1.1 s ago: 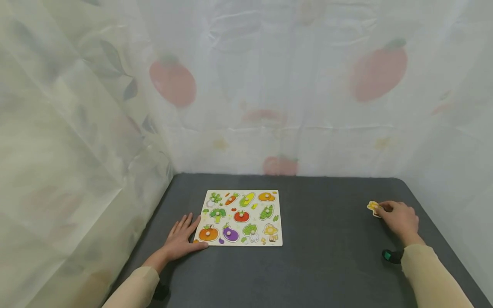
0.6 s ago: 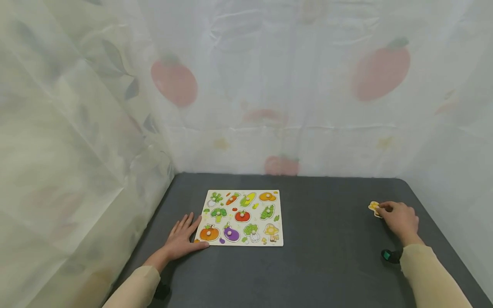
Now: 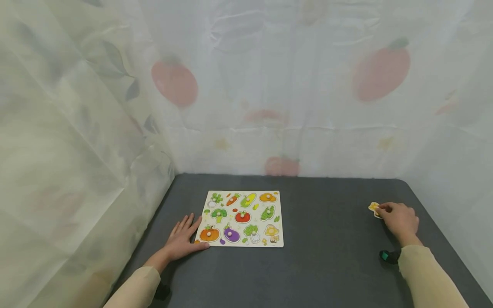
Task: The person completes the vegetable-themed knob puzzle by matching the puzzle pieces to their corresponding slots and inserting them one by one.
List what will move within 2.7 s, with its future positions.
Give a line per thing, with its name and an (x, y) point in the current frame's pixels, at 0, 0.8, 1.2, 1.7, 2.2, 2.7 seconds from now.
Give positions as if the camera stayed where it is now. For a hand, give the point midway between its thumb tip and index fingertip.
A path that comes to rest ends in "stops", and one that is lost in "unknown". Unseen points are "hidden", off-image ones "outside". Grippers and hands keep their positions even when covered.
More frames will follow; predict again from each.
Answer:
yellow mushroom puzzle piece: (375, 210) (327, 205) (300, 212) (276, 231) (272, 233) (272, 233)
right hand: (377, 210) (325, 206) (297, 213) (272, 231) (265, 235) (266, 234)

